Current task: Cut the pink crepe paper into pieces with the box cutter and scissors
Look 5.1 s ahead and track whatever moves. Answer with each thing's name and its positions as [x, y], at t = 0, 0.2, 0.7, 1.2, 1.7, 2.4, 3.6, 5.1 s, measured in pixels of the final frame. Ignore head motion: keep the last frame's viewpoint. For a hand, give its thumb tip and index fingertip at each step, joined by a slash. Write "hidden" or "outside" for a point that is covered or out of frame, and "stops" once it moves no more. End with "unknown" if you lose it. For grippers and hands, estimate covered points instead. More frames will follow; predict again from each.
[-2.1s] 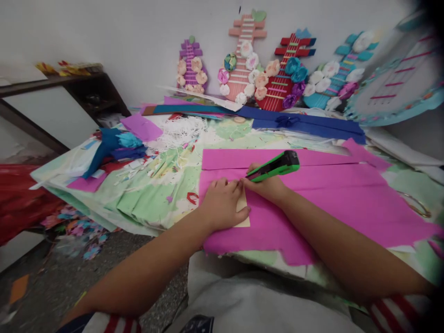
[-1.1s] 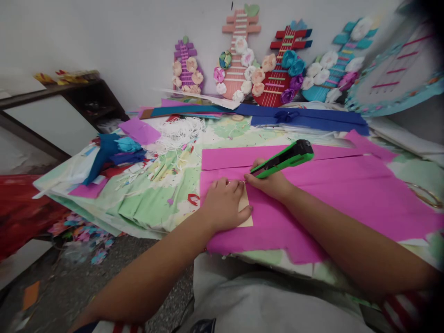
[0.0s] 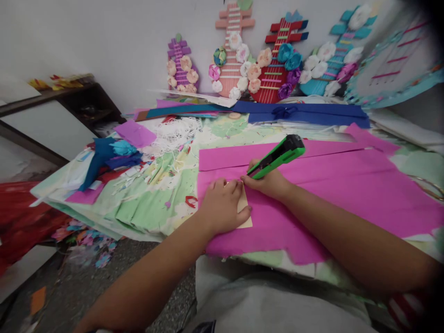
green and black box cutter: [276, 157] [274, 155] [272, 151] [278, 151] [276, 151] [279, 151] [282, 149] [277, 151]

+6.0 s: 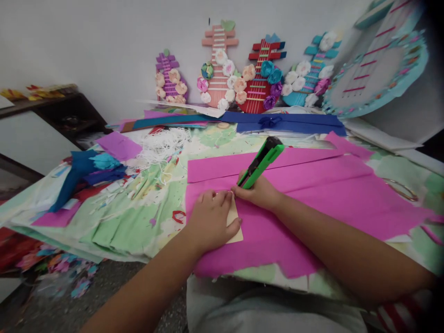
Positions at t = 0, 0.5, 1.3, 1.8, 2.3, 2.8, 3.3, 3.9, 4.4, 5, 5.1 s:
green and black box cutter: [261, 164] [258, 161] [258, 160] [251, 163] [259, 158] [255, 157] [250, 163] [255, 171] [266, 159] [281, 175] [282, 175]
right hand: [232, 188]/[242, 189] [233, 189]/[240, 190] [233, 188]/[240, 190] [230, 193]/[243, 192] [234, 187]/[241, 189] [232, 188]/[239, 190] [231, 194]/[243, 193] [231, 198]/[243, 197] [237, 187]/[244, 188] [241, 196]/[246, 196] [240, 197]/[245, 197]

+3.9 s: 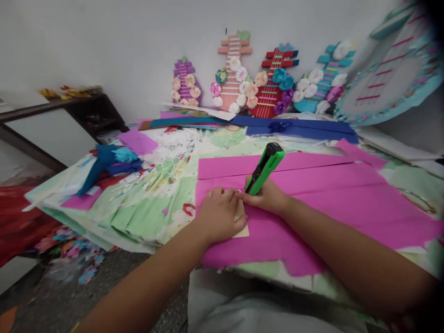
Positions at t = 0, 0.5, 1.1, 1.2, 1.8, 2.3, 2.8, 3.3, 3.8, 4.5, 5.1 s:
green and black box cutter: [264, 170] [275, 159] [289, 175] [290, 175] [282, 178] [284, 173] [275, 172] [281, 168] [271, 176] [277, 170] [282, 175]
right hand: [239, 195]/[251, 195] [246, 184]/[252, 186] [249, 193]/[254, 194] [248, 194]/[253, 194] [246, 195]/[251, 198] [246, 193]/[252, 197] [243, 194]/[252, 197] [246, 192]/[250, 195] [243, 197]/[252, 201] stops

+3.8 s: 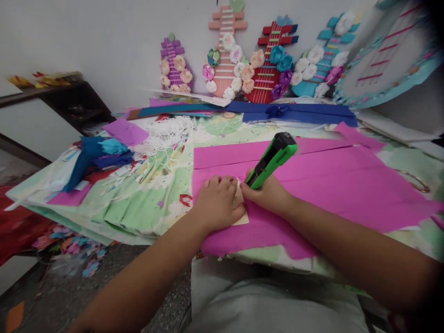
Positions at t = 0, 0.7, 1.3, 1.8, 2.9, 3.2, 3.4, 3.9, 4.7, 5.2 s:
green and black box cutter: [271, 162] [278, 155] [283, 160] [280, 167] [281, 159] [275, 163] [286, 156] [276, 163] [280, 156] [279, 159]

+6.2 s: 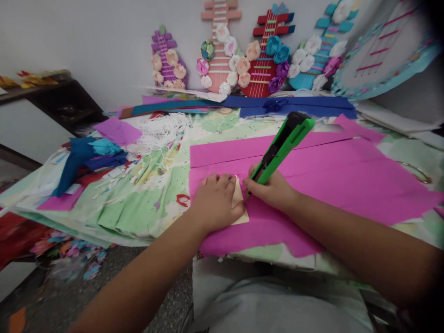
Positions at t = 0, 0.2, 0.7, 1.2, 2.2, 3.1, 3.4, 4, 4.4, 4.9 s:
green and black box cutter: [282, 149] [280, 151] [276, 168] [285, 141] [287, 166] [274, 169] [290, 159] [274, 169] [285, 160] [284, 159]
right hand: [243, 180]/[252, 184] [244, 182]/[251, 185] [244, 192]/[251, 194] [243, 181]/[251, 186] [247, 188]/[253, 192] [243, 193]/[252, 195] [249, 185]/[255, 191] [244, 194]/[253, 196] [248, 188]/[255, 193] [247, 188]/[254, 193]

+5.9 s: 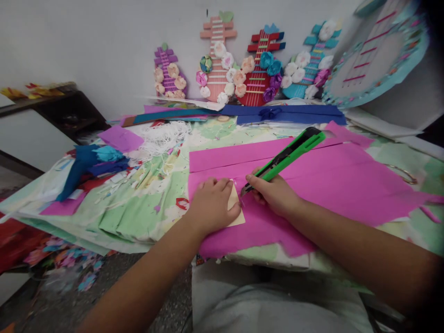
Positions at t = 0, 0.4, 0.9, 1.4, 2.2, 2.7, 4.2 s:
green and black box cutter: [287, 157] [284, 163] [275, 164] [270, 172] [278, 162] [283, 158] [276, 161]
right hand: [248, 176]/[252, 187] [245, 190]/[250, 194] [243, 193]/[252, 196] [241, 199]/[250, 199] [242, 190]/[251, 195] [245, 188]/[250, 193] [243, 193]/[252, 197]

